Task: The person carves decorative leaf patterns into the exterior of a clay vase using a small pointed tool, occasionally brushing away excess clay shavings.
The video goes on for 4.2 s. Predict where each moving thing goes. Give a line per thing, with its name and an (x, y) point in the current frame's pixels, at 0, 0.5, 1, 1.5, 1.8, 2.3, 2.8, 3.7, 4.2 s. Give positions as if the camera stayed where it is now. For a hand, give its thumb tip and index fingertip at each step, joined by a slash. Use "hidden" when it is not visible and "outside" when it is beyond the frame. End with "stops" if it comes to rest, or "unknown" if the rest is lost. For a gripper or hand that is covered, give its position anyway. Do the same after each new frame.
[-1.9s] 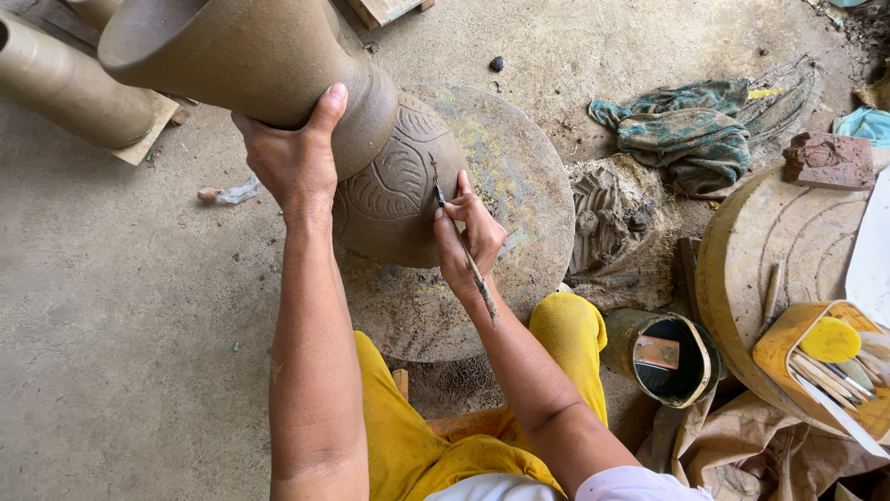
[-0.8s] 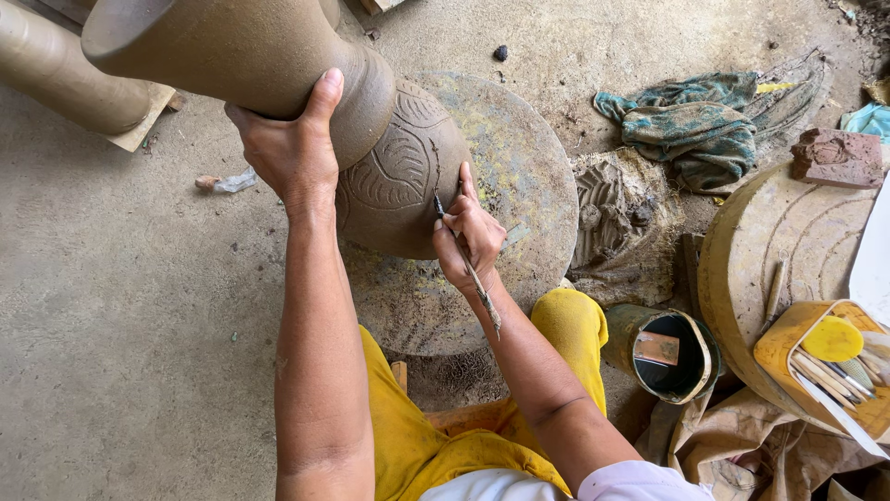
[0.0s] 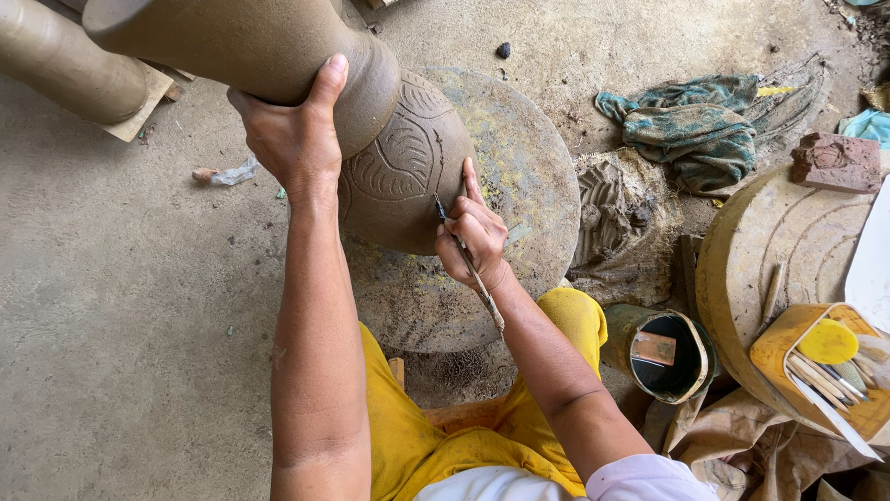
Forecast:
thin pointed carving tool: (470, 267) (469, 268) (510, 207) (438, 286) (475, 204) (496, 201) (497, 201) (486, 248) (474, 273)
left hand: (337, 68)/(243, 64) (335, 68)/(242, 61) (339, 79)/(240, 58) (337, 73)/(240, 52) (341, 78)/(242, 56) (345, 91)/(253, 41) (346, 92)/(253, 41) (340, 86)/(245, 48) (344, 84)/(242, 54)
right hand: (454, 222)/(461, 235) (457, 229)/(462, 238) (484, 186)/(474, 160) (418, 263)/(417, 239) (456, 179)/(452, 141) (459, 175)/(461, 166) (456, 171)/(463, 167) (459, 208)/(457, 210) (456, 229)/(459, 234)

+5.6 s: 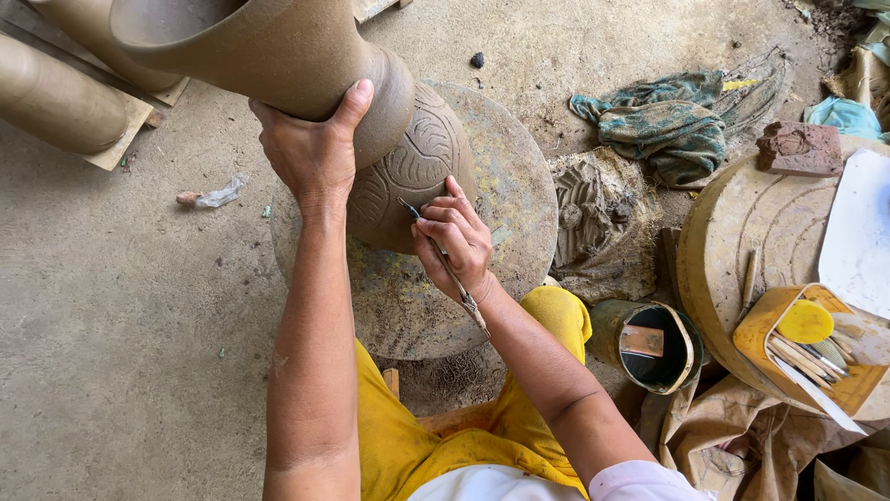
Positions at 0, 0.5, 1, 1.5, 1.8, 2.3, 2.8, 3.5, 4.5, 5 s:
carved clay vase: (338, 86) (336, 87) (339, 89) (339, 88) (341, 89) (344, 89) (345, 89) (345, 88) (342, 85) (357, 91)
thin pointed carving tool: (446, 266) (447, 266) (459, 270) (460, 265) (464, 266) (468, 265) (475, 267) (483, 266) (490, 270) (431, 293)
left hand: (365, 89)/(278, 73) (361, 93)/(263, 68) (365, 94)/(268, 63) (365, 96)/(273, 58) (366, 97)/(288, 55) (370, 97)/(294, 52) (367, 98)/(292, 46) (365, 96)/(300, 43) (360, 91)/(289, 36) (384, 102)/(307, 57)
right hand: (418, 224)/(422, 225) (421, 227)/(421, 227) (429, 230)/(429, 231) (435, 231)/(434, 233) (438, 232)/(435, 234) (439, 232)/(439, 236) (443, 232)/(445, 238) (454, 235)/(453, 241) (461, 228)/(467, 239) (411, 250)/(407, 249)

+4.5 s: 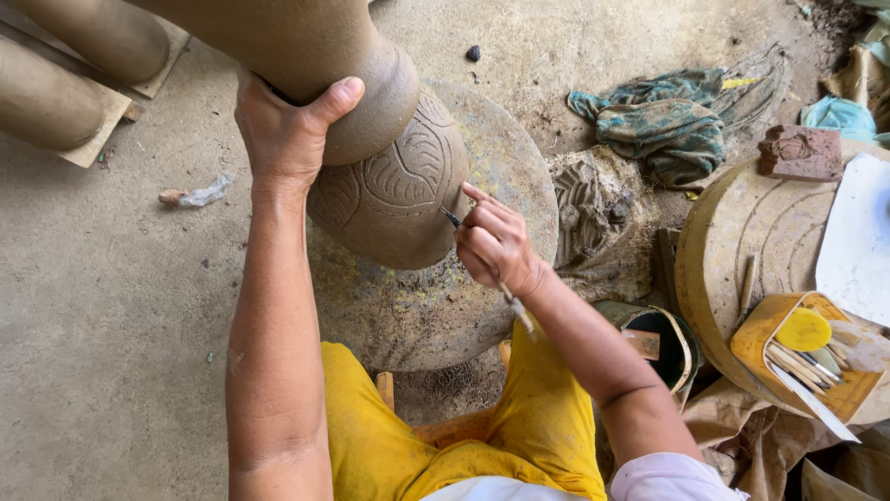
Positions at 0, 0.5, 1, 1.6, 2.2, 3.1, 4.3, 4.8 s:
carved clay vase: (337, 81) (354, 88) (354, 89) (355, 91) (357, 93) (353, 93) (338, 90) (329, 93)
thin pointed carving tool: (491, 273) (431, 298) (429, 297) (431, 299) (459, 292) (485, 286) (463, 255) (437, 259)
left hand: (357, 87)/(279, 27) (382, 99)/(299, 50) (384, 102)/(294, 52) (382, 105)/(297, 50) (384, 107)/(296, 43) (378, 108)/(300, 43) (366, 105)/(277, 55) (362, 111)/(254, 74)
right hand: (461, 229)/(468, 242) (410, 254)/(407, 254) (404, 249)/(404, 251) (412, 256)/(411, 260) (437, 256)/(436, 258) (459, 248)/(463, 258) (465, 216)/(477, 182) (410, 238)/(458, 189)

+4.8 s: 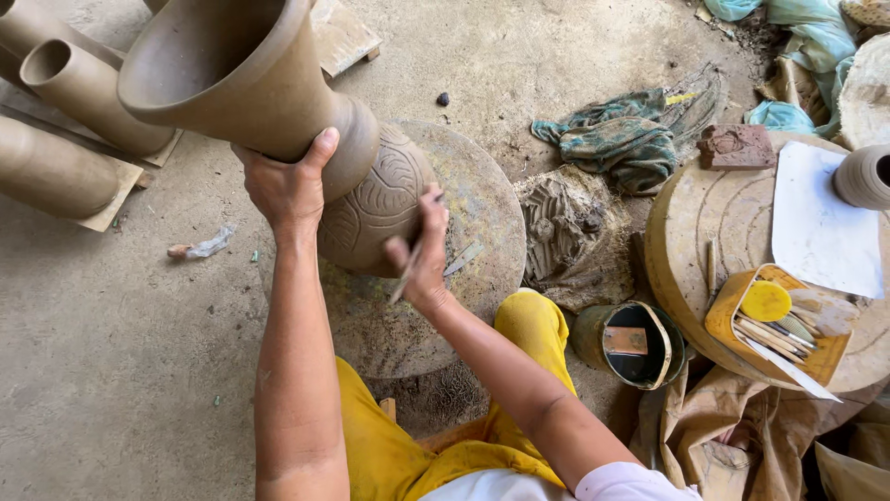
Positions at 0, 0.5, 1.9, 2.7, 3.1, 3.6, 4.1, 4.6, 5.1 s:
carved clay vase: (309, 122) (316, 119) (324, 106) (324, 106) (320, 105) (318, 104) (318, 102) stops
thin pointed carving tool: (414, 255) (474, 167) (463, 222) (459, 224) (459, 225) (458, 228) (458, 234) (458, 237) (459, 243)
left hand: (336, 133)/(247, 114) (330, 145)/(291, 106) (336, 116)/(290, 87) (335, 112)/(276, 82) (334, 111)/(269, 84) (330, 108)/(263, 84) (331, 106)/(261, 83) (325, 102)/(254, 77) (324, 98)/(247, 76)
right hand: (388, 238)/(426, 192) (463, 143)/(440, 120) (433, 188)/(435, 188) (431, 186)/(437, 192) (433, 189)/(440, 194) (432, 194)/(440, 200) (434, 197)/(438, 204) (434, 204)/(445, 213) (431, 207)/(439, 213)

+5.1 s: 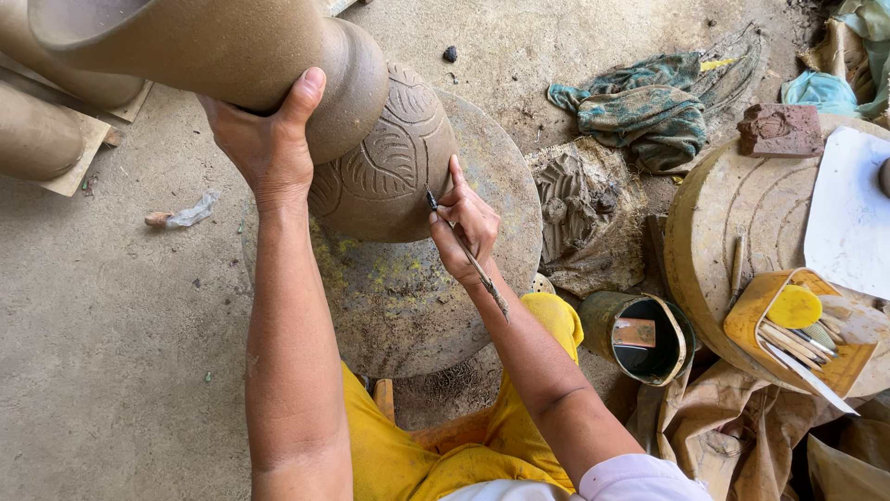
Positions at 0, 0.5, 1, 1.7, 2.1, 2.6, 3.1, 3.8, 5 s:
carved clay vase: (300, 77) (297, 76) (299, 84) (300, 89) (298, 95) (296, 156) (280, 135) (271, 138) (270, 140)
thin pointed carving tool: (469, 253) (467, 256) (498, 255) (440, 269) (478, 269) (491, 212) (496, 219) (470, 236) (474, 293)
left hand: (314, 79)/(218, 43) (313, 75)/(217, 40) (309, 89)/(216, 49) (312, 97)/(225, 61) (313, 109)/(242, 69) (307, 181)/(240, 129) (285, 151)/(200, 103) (271, 148)/(193, 107) (276, 162)/(223, 107)
right hand: (438, 209)/(448, 218) (438, 214)/(452, 225) (463, 192)/(464, 211) (420, 224)/(430, 191) (455, 202)/(452, 190) (469, 187)/(458, 189) (491, 183)/(475, 169) (423, 207)/(428, 207) (439, 253)/(446, 259)

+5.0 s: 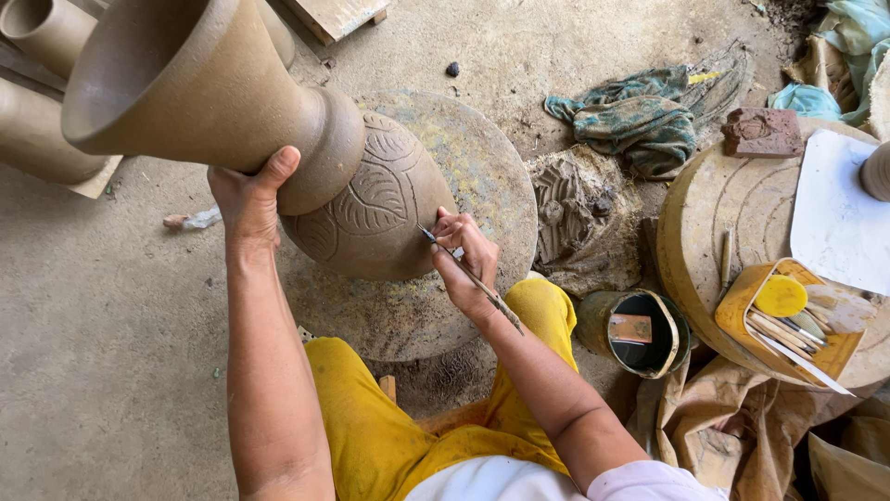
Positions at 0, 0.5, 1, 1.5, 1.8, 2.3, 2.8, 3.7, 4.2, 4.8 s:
carved clay vase: (289, 136) (315, 130) stops
thin pointed carving tool: (471, 278) (434, 291) (432, 290) (432, 287) (433, 287) (442, 283) (453, 282) (467, 279) (470, 278) (479, 279)
left hand: (296, 153)/(248, 109) (330, 138)/(277, 107) (329, 136)/(265, 107) (329, 137)/(254, 108) (321, 140)/(264, 107) (322, 140)/(265, 104) (323, 143)/(275, 106) (325, 144)/(282, 104) (323, 142)/(274, 95) (321, 145)/(281, 98)
right hand: (440, 241)/(446, 246) (404, 255)/(408, 256) (401, 251)/(405, 254) (403, 251)/(404, 252) (404, 258)/(403, 253) (412, 254)/(410, 248) (423, 258)/(417, 251) (427, 251)/(427, 252) (431, 249)/(433, 252) (442, 247)/(451, 256)

